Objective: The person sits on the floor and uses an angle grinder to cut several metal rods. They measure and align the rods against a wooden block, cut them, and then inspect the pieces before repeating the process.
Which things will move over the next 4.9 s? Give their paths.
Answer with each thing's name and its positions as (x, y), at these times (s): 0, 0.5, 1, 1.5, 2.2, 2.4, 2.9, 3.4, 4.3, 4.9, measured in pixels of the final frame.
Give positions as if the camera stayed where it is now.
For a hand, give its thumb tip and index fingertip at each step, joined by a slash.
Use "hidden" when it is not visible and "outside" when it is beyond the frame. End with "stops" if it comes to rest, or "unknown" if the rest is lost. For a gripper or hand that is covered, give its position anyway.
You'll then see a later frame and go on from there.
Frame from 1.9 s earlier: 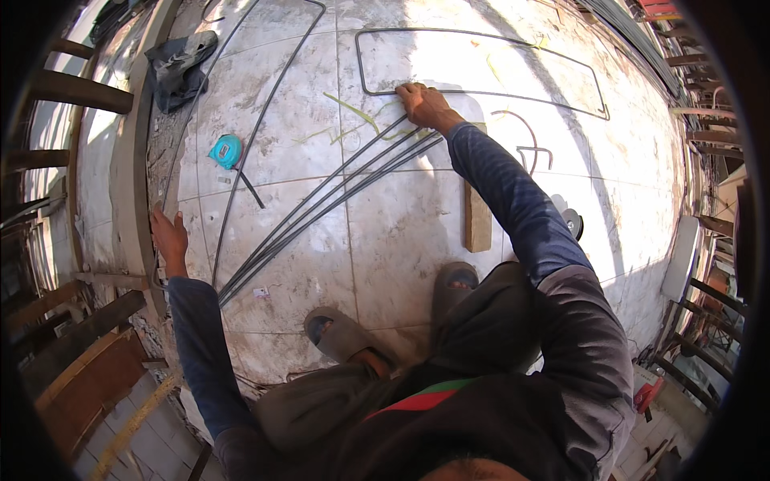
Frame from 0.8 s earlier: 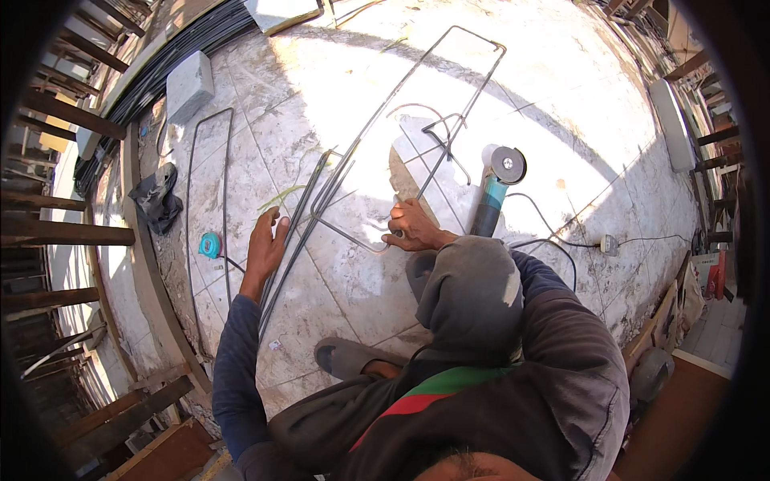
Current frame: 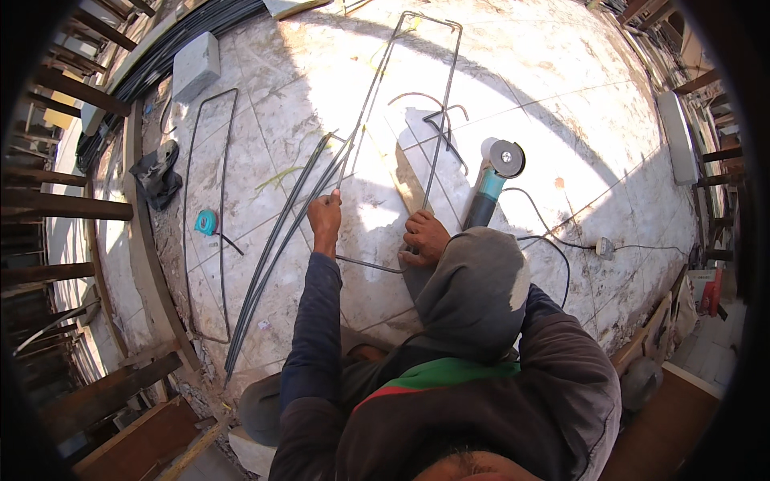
rectangular bent rebar loop: (404, 139) (389, 133) (383, 129) stops
left hand: (337, 190)/(337, 204) (346, 204)/(349, 206) stops
right hand: (403, 255)/(414, 243) (419, 229)/(422, 198) (423, 233)/(422, 196) (429, 240)/(422, 196) stops

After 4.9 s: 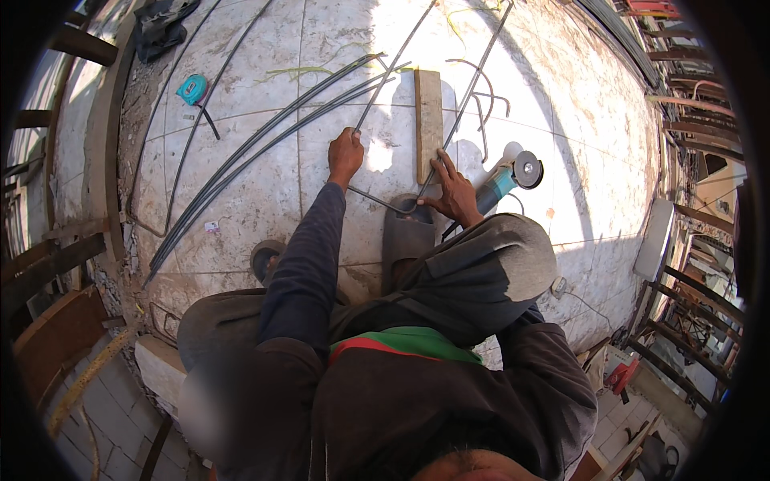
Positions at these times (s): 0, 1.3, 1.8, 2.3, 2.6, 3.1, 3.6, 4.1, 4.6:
rectangular bent rebar loop: (427, 79) (431, 89) (421, 47) hidden hidden hidden hidden hidden hidden
left hand: (357, 134)/(355, 134) (366, 129)/(360, 144) (328, 140)/(322, 162) (293, 61)/(299, 69) outside unknown
right hand: (421, 204)/(436, 161) (440, 157)/(464, 141) (470, 72)/(451, 73) outside outside/(492, 5) (569, 38)/(499, 79) unknown

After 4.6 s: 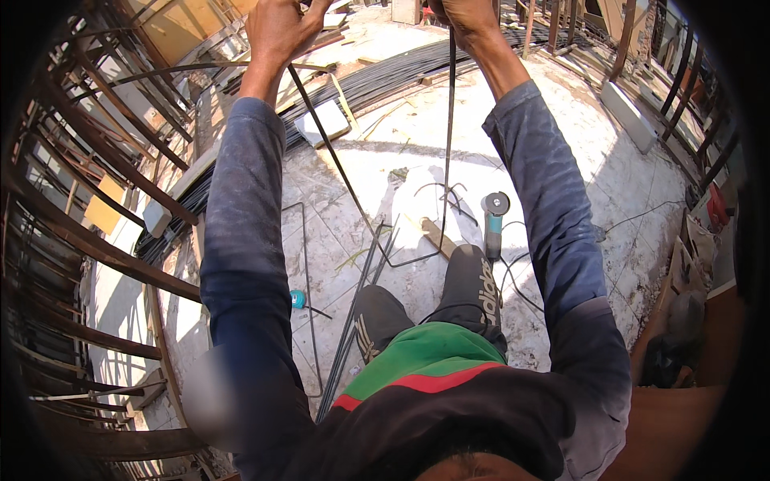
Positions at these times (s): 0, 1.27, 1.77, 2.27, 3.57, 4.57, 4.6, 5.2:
rectangular bent rebar loop: (379, 90) hidden hidden (391, 144) (426, 97) (395, 102) (398, 106) (402, 160)

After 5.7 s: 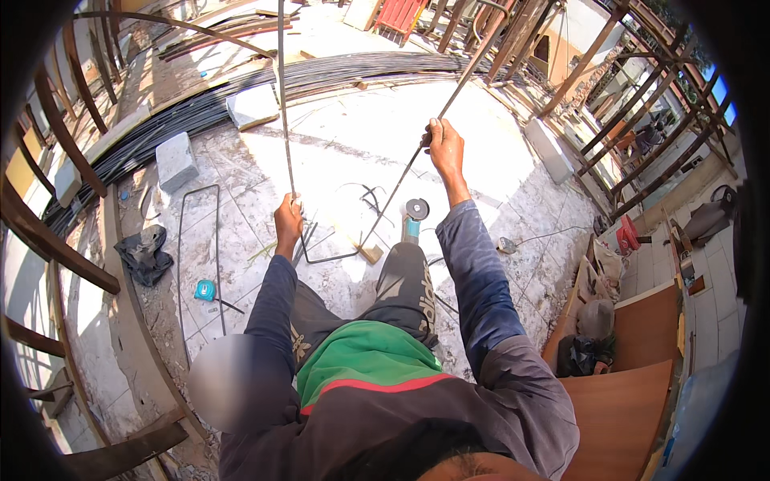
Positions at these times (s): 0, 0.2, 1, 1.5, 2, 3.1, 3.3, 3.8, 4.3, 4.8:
rectangular bent rebar loop: (367, 108) (359, 97) (296, 124) (317, 218) (334, 198) (325, 212) (324, 210) (328, 215) (335, 245) (322, 207)
wooden block: (359, 242) (359, 242) (359, 242) (359, 242) (359, 242) (359, 242) (359, 242) (342, 230) (342, 239) (331, 206)
left hand: (295, 202)/(298, 197) (294, 210)/(295, 209) (294, 250)/(293, 253) (286, 279)/(290, 286) (305, 235)/(306, 237) (307, 257)/(307, 259) (306, 254)/(306, 253) (317, 271)/(315, 272) (308, 255)/(309, 254) (302, 241)/(298, 239)
right hand: (432, 121)/(429, 133) (423, 118)/(422, 128) (353, 169)/(360, 174) (340, 215)/(343, 223) (361, 207)/(361, 203) (373, 277)/(369, 272) (375, 268)/(372, 264) (338, 249)/(344, 230) (347, 255)/(340, 242) (352, 229)/(347, 220)

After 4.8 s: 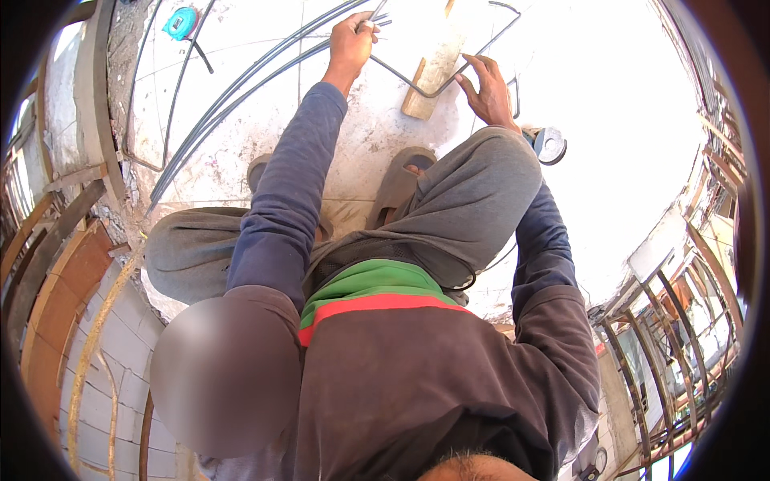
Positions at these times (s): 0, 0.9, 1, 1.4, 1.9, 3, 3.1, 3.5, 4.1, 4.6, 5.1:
rectangular bent rebar loop: (445, 18) outside stops
left hand: (373, 25)/(372, 15) (352, 182)/(345, 160) (343, 181)/(338, 163) (335, 204)/(338, 178) (345, 210)/(346, 186) (362, 251)/(350, 206) (379, 252)/(364, 203) (375, 249)/(362, 200) (283, 287)/(269, 259) (299, 320)/(294, 308) (293, 318)/(291, 315)
right hand: (459, 75)/(467, 57) (450, 256)/(460, 251) (448, 268)/(459, 250) (423, 332)/(430, 319) (451, 301)/(468, 295) (485, 229)/(484, 226) (487, 228)/(485, 226) (489, 230)/(486, 229) (448, 230)/(465, 228) (244, 322)/(241, 291) (307, 259)/(320, 235)

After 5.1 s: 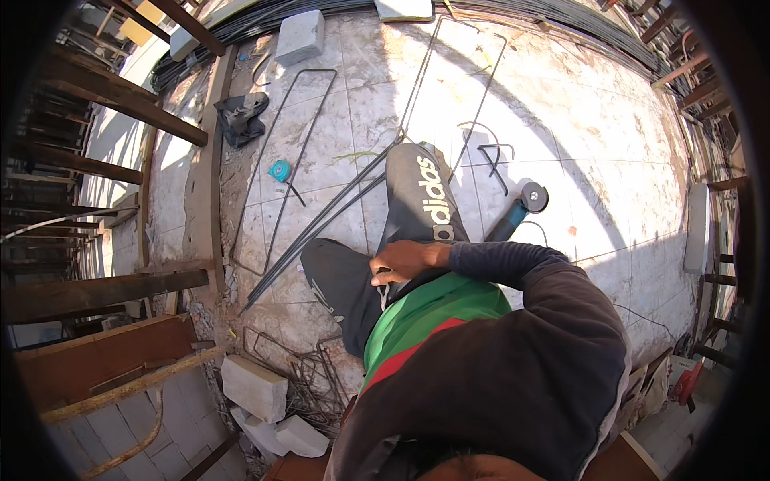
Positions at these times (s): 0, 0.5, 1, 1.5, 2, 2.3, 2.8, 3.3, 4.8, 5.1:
rectangular bent rebar loop: (448, 99) (448, 99) (440, 120) (448, 127) (462, 116) (462, 115) (466, 119) (436, 106) (417, 116) (421, 118)
wooden block: (439, 147) (439, 147) (439, 147) (439, 170) (450, 191) (453, 191) (453, 191) (453, 191) (454, 185) (464, 192)
left hand: (366, 393)/(364, 394) (376, 395)/(383, 379) (396, 161)/(387, 160) (407, 154)/(410, 160) (427, 169)/(433, 179) (428, 166)/(426, 176) (438, 178)/(436, 192) (406, 168)/(413, 180) (404, 181)/(410, 189) (395, 180)/(402, 186)
right hand: (376, 285)/(385, 277) (422, 202)/(425, 199) (472, 189)/(478, 184) (434, 214)/(457, 211) (454, 231)/(477, 230) (464, 224)/(472, 217) (481, 202)/(472, 212) (485, 173)/(478, 188) (439, 223)/(464, 206) (434, 225)/(458, 213)

